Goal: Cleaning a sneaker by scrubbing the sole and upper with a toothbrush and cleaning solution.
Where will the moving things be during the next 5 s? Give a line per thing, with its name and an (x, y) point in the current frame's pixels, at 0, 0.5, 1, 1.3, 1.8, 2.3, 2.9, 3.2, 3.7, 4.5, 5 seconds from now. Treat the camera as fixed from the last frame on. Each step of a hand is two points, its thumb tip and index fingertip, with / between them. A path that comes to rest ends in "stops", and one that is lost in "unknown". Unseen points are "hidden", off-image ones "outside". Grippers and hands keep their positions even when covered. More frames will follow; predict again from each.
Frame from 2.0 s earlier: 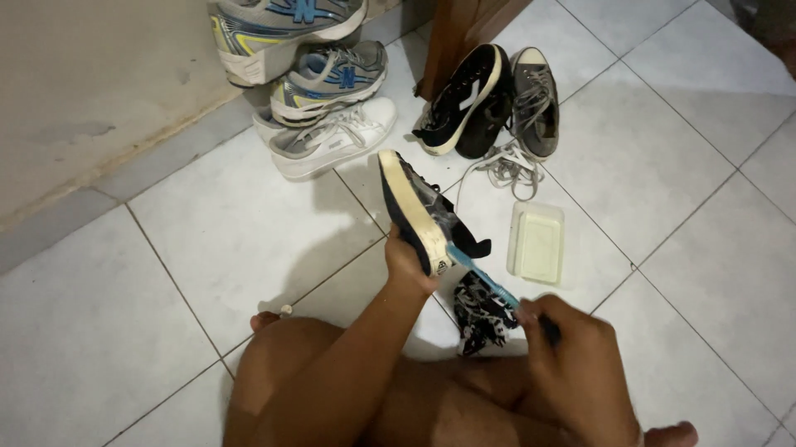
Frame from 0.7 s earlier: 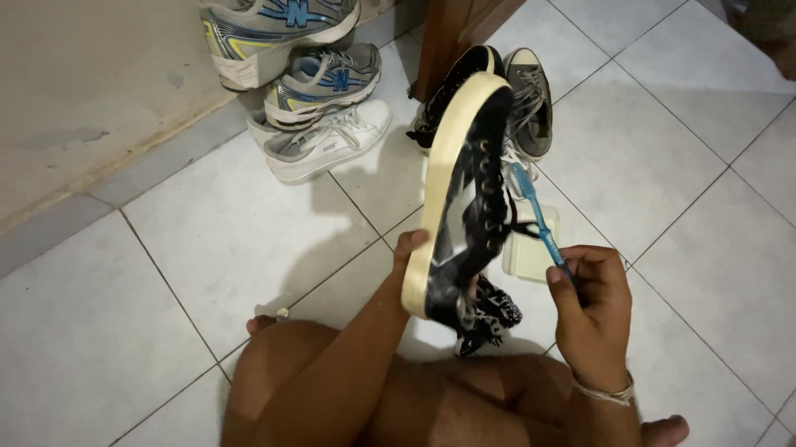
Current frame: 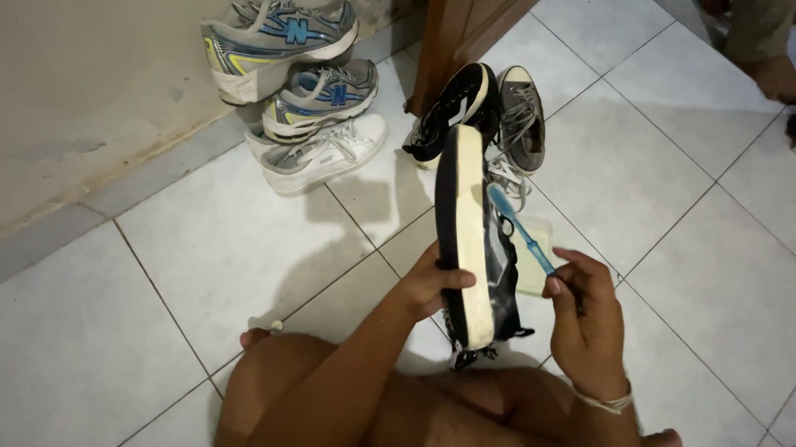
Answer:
black sneaker with cream sole: (475, 242) (448, 229) (458, 235) (459, 239) (455, 241) (458, 245) (459, 241) (457, 241) (461, 247) stops
blue toothbrush: (532, 245) (498, 274) (505, 298) (515, 268) (519, 263) (526, 257) (498, 312) (498, 308) (502, 311) (522, 271) (513, 290)
left hand: (469, 287)/(476, 242) (399, 214)/(439, 218) (415, 219)/(446, 232) (424, 214)/(461, 237) (420, 223)/(451, 239) (416, 218)/(447, 245) (415, 220)/(442, 243) (413, 220)/(440, 243) (419, 222)/(444, 248) (424, 224)/(453, 245) (418, 223)/(450, 244)
right hand: (554, 283)/(556, 252) (519, 294)/(508, 277) (534, 305)/(526, 298) (538, 277)/(533, 279) (543, 275)/(538, 275) (541, 275)/(542, 269) (520, 319)/(512, 318) (518, 314)/(509, 310) (525, 320)/(515, 314) (542, 278)/(541, 276) (533, 299)/(526, 290)

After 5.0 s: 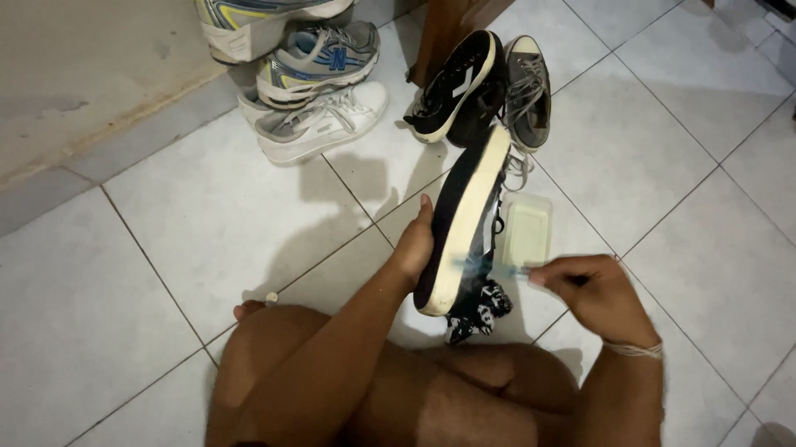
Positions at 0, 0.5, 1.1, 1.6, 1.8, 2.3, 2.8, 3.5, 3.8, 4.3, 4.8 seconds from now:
black sneaker with cream sole: (465, 223) (468, 225) (464, 225) (470, 233) (464, 227) (461, 228) (455, 219) (452, 216) (451, 215) (443, 211) (452, 214)
blue toothbrush: (516, 271) (508, 287) (542, 220) (525, 247) (505, 280) (496, 296) (506, 283) (500, 295) (512, 267) (510, 263) (497, 273)
left hand: (421, 198)/(452, 222) (425, 201)/(449, 224) (422, 198)/(450, 227) (428, 198)/(453, 229) (425, 197)/(446, 228) (422, 199)/(443, 225) (415, 200)/(449, 224) (415, 197)/(450, 216) (412, 199)/(443, 221) stops
right hand: (537, 280)/(530, 271) (535, 296)/(526, 287) (556, 239)/(555, 237) (546, 260)/(542, 258) (524, 288)/(519, 279) (517, 299)/(507, 299) (526, 293)/(518, 291) (518, 298)/(513, 296) (536, 275)/(528, 277) (529, 273)/(526, 269) (516, 286)/(511, 284)

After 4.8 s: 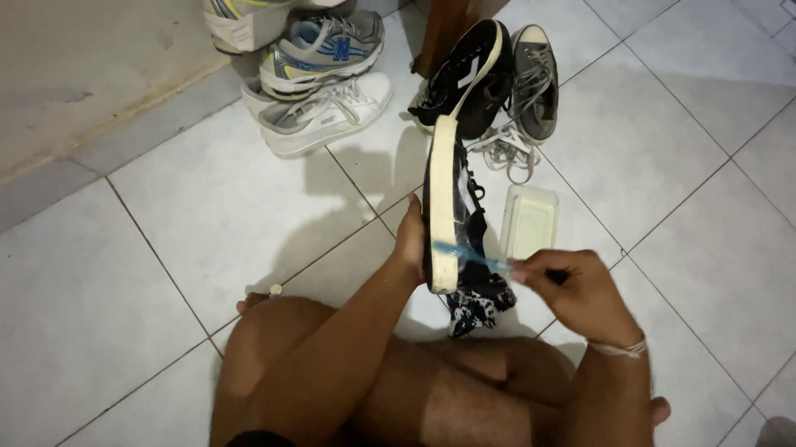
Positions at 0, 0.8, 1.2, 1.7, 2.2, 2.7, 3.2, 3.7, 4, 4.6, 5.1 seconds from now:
black sneaker with cream sole: (453, 206) (459, 207) (457, 205) (459, 204) (456, 205) (450, 207) (450, 204) (458, 203) (447, 197) (462, 211) (467, 217)
blue toothbrush: (498, 264) (502, 276) (518, 266) (514, 266) (502, 268) (503, 269) (524, 253) (496, 276) (498, 256) (522, 230) (520, 232)
left hand: (408, 195)/(454, 209) (416, 193)/(450, 212) (410, 191)/(442, 208) (419, 182)/(464, 200) (417, 193)/(462, 206) (417, 191)/(455, 201) (412, 187)/(447, 199) (418, 180)/(450, 197) (407, 182)/(435, 201) (433, 177)/(471, 210) (425, 184)/(452, 218)
right hand: (516, 278)/(511, 276) (520, 281)/(522, 281) (531, 268)/(537, 265) (525, 265)/(530, 265) (517, 264)/(519, 270) (516, 267)/(520, 269) (544, 255)/(550, 260) (515, 270)/(519, 274) (513, 250)/(521, 268) (540, 239)/(539, 245) (539, 244)/(540, 249)

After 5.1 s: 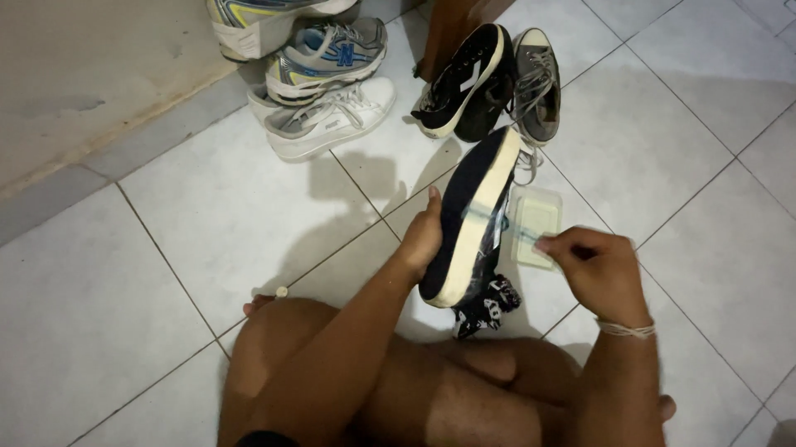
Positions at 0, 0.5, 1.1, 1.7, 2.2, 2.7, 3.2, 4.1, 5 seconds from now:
blue toothbrush: (525, 233) (539, 227) (522, 273) (528, 231) (536, 239) (518, 266) (512, 269) (536, 230) (530, 236)
left hand: (431, 186)/(457, 220) (432, 187)/(462, 218) (425, 192)/(453, 217) (436, 190)/(464, 218) (428, 190)/(452, 218) (430, 192)/(447, 226) (446, 180)/(458, 212) (429, 194)/(450, 221) (427, 197)/(446, 224)
right hand: (543, 245)/(544, 250) (552, 238)/(555, 241) (535, 281)/(539, 276) (537, 243)/(542, 245) (547, 248)/(550, 249) (540, 274)/(535, 270) (536, 276)/(531, 275) (556, 243)/(554, 244) (552, 252)/(547, 250)

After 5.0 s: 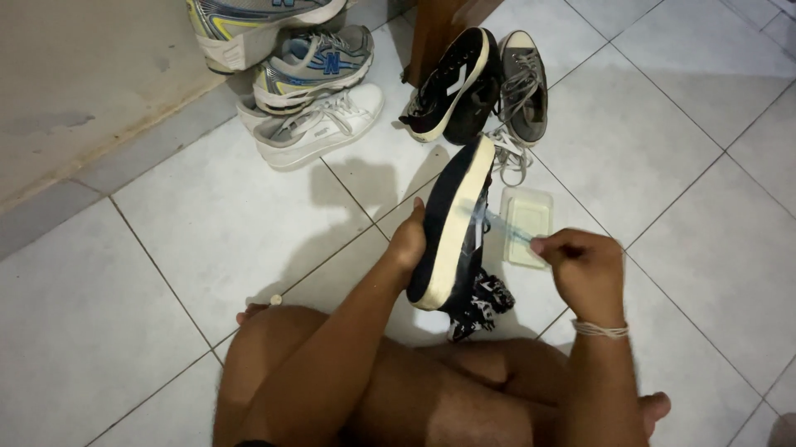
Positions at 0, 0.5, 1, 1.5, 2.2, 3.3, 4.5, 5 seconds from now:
black sneaker with cream sole: (454, 226) (454, 226) (461, 236) (463, 241) (467, 241) (473, 256) (468, 251) (465, 245)
blue toothbrush: (519, 235) (511, 240) (536, 219) (534, 221) (541, 220) (586, 205) (513, 236) (515, 232)
left hand: (416, 201)/(438, 226) (417, 195)/(445, 224) (427, 206)/(448, 228) (428, 207)/(447, 238) (430, 206)/(451, 241) (441, 214)/(460, 252) (433, 213)/(450, 249) (430, 210)/(451, 245)
right hand: (541, 250)/(536, 248) (538, 253)/(534, 239) (575, 210)/(577, 206) (570, 204)/(570, 207) (578, 203)/(581, 208) (630, 193)/(629, 197) (540, 209)/(542, 215) (545, 208)/(546, 223)

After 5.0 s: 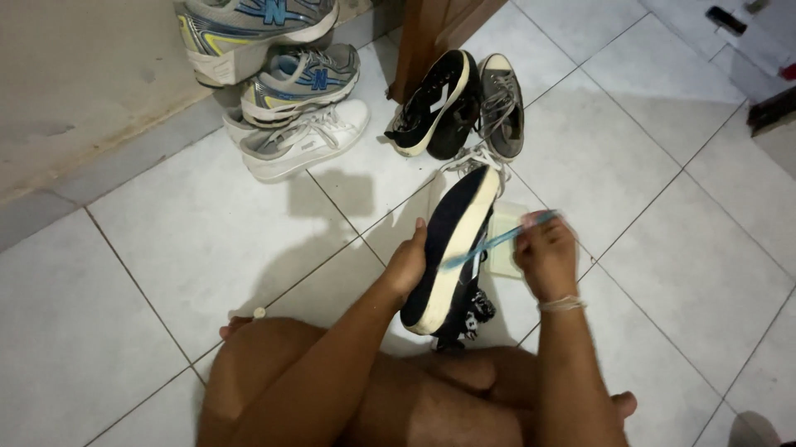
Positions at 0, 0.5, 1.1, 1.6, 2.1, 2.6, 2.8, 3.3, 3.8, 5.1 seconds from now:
black sneaker with cream sole: (453, 252) (449, 247) (446, 244) (443, 243) (435, 234) (439, 237) (443, 241) (450, 249) (448, 248) (453, 254)
blue toothbrush: (500, 240) (500, 243) (481, 264) (477, 264) (481, 253) (498, 245) (499, 245) (493, 254) (489, 258) (498, 242)
left hand: (421, 218)/(439, 252) (414, 215)/(435, 248) (410, 215)/(431, 246) (410, 215)/(429, 244) (400, 214)/(426, 234) (407, 215)/(430, 236) (409, 214)/(429, 239) (419, 217)/(431, 245) (418, 217)/(432, 248) (421, 221)/(434, 256)
right hand: (528, 217)/(529, 231) (528, 213)/(528, 222) (502, 233)/(503, 236) (498, 235)/(497, 239) (510, 226)/(509, 226) (526, 216)/(525, 220) (529, 217)/(528, 222) (515, 226)/(519, 233) (511, 229)/(511, 232) (522, 219)/(524, 223)

